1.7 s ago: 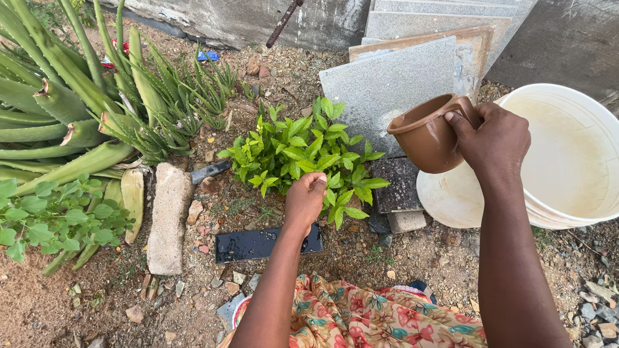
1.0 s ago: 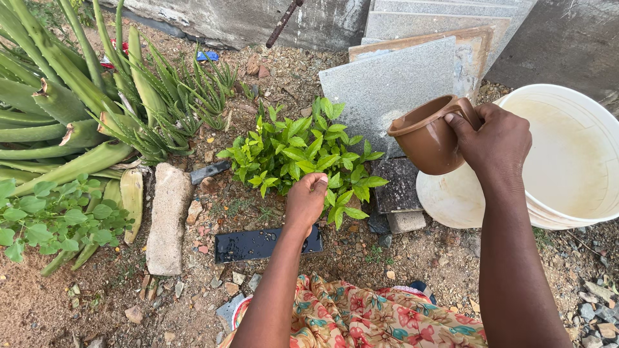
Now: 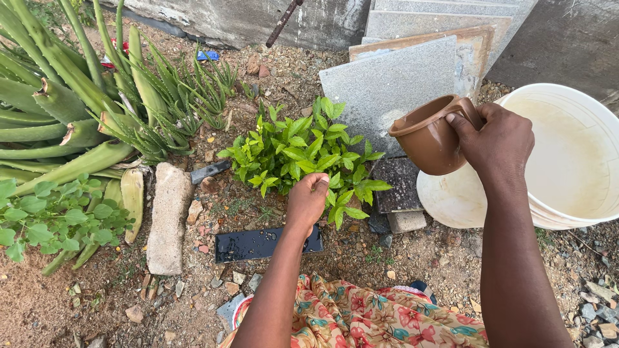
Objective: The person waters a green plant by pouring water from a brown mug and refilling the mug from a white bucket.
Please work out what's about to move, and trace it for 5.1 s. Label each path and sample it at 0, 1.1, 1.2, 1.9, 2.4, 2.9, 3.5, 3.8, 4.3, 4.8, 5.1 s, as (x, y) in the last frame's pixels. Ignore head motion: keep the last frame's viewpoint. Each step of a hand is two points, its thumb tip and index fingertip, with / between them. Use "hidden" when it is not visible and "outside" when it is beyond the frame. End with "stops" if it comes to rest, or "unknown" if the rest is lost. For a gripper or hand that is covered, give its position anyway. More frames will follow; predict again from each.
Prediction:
brown plastic mug: (432, 135) (430, 137) (430, 137) (429, 135) (428, 136) (415, 131) (395, 122) (390, 117) (372, 101) (371, 83) (378, 81)
left hand: (327, 180)/(327, 178) (327, 180)/(328, 178) (328, 180)/(329, 178) (328, 181)/(329, 179) (328, 180)/(328, 178) (308, 172)/(312, 170) (364, 199)/(367, 195) (365, 195)/(366, 193) (376, 215)/(369, 207) (371, 219)/(363, 209) (366, 216)/(359, 206)
right hand: (449, 119)/(472, 120) (446, 121)/(467, 123) (445, 121)/(467, 121) (443, 121)/(467, 121) (443, 122)/(466, 122) (428, 114)/(452, 114) (406, 105)/(432, 104) (402, 99)/(428, 97) (383, 80)/(407, 75) (383, 58)/(406, 51) (390, 56)/(413, 47)

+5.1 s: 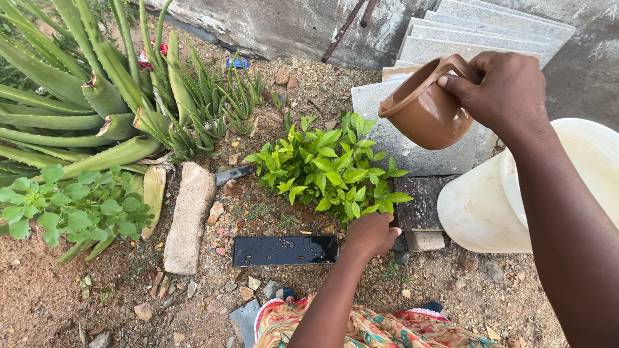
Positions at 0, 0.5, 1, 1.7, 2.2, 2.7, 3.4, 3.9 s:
brown plastic mug: (427, 104) (438, 108) (446, 106) (455, 96) (444, 93) (471, 112) (557, 199) (524, 219)
left hand: (398, 233)/(389, 222) (397, 234)/(388, 222) (398, 233)/(389, 220) (398, 232)/(390, 219) (397, 231)/(388, 219) (397, 232)/(388, 220) (381, 244)/(372, 230) (382, 247)/(375, 235)
right hand: (444, 82)/(466, 75) (452, 86)/(476, 81) (464, 82)/(489, 76) (476, 71)/(502, 67) (469, 70)/(495, 63) (497, 87)/(522, 83) (566, 194)/(585, 196) (515, 212)/(516, 211)

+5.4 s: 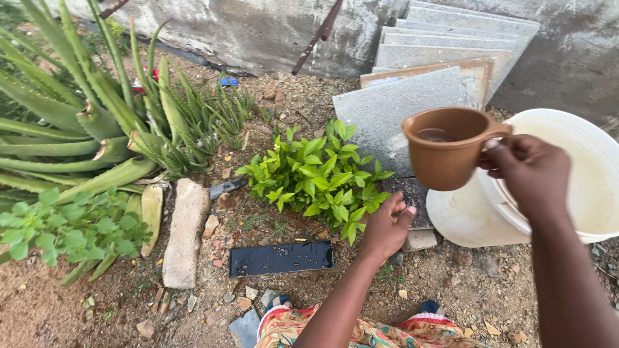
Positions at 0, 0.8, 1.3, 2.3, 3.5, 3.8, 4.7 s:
brown plastic mug: (446, 147) (397, 160) (397, 164) (396, 142) (397, 142) (395, 141) (391, 140)
left hand: (414, 212)/(398, 193) (387, 186)/(371, 171) (395, 220)/(383, 205) (392, 242)/(379, 231) stops
right hand: (494, 146)/(492, 145) (433, 153)/(442, 147) (433, 148)/(435, 146) (425, 121)/(432, 120) (428, 120)/(435, 120) (425, 120)/(432, 117) (422, 117)/(427, 116)

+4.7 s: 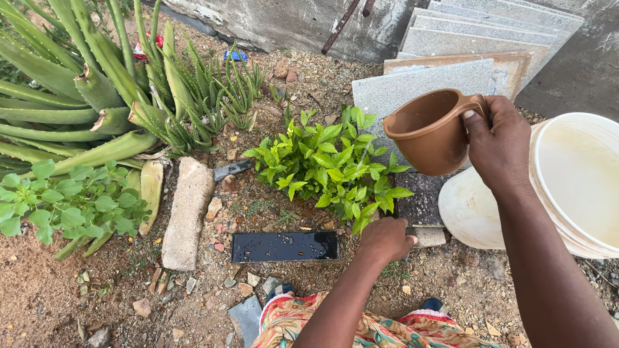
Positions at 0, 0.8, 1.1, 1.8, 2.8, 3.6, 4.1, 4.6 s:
brown plastic mug: (428, 132) (425, 131) (422, 132) (416, 134) (415, 134) (417, 129) (412, 133) (412, 134)
left hand: (415, 240)/(401, 230) (417, 242)/(402, 233) (416, 242)/(402, 234) (417, 242)/(403, 235) (417, 242)/(403, 234) (415, 237)/(402, 222) (406, 188)/(375, 158) (422, 192)/(392, 155)
right hand: (469, 110)/(473, 108) (465, 110)/(469, 106) (462, 109)/(465, 107) (454, 111)/(457, 107) (453, 112)/(455, 106) (454, 104)/(458, 99) (450, 110)/(452, 105) (449, 110)/(451, 105)

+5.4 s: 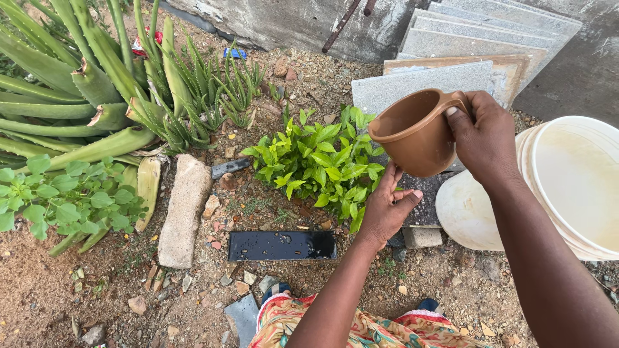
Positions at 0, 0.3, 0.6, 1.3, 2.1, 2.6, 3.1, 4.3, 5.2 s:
brown plastic mug: (414, 132) (415, 130) (419, 122) (413, 80) (395, 12) (457, 24) (483, 85) (428, 83) (522, 192)
left hand: (421, 192)/(393, 154) (421, 193)/(397, 156) (409, 214)/(394, 196) (410, 223)/(397, 205) (410, 223)/(396, 205) (408, 225)/(396, 208) (407, 224)/(395, 207) (406, 227)/(393, 212) (369, 246)/(361, 227)
right hand: (453, 108)/(455, 102) (452, 106)/(455, 99) (456, 96)/(460, 91) (442, 46)/(450, 38) outside outside (513, 48)/(529, 42) (442, 45)/(456, 46) (536, 190)/(538, 185)

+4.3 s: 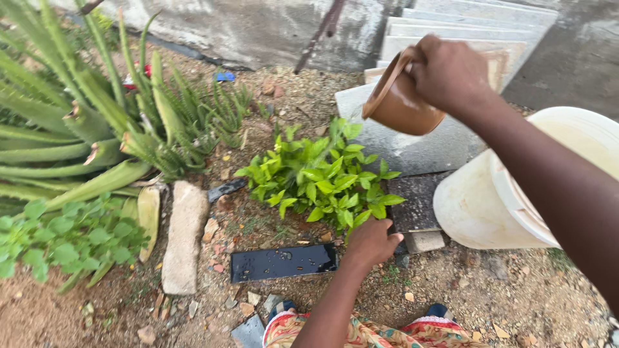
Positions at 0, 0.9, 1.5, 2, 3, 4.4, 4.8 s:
brown plastic mug: (402, 97) (518, 190) (489, 188) (538, 186) (381, 113) (392, 106) (416, 116)
left hand: (401, 238)/(387, 223) (367, 260)/(358, 240) (368, 261)/(359, 241) (383, 261)/(372, 243) (399, 239)/(386, 223) stops
right hand: (411, 61)/(424, 60) (531, 188)/(533, 182) (480, 197)/(481, 188) (569, 199)/(576, 200) (405, 101)/(420, 102) (412, 93)/(427, 91) (437, 103)/(457, 104)

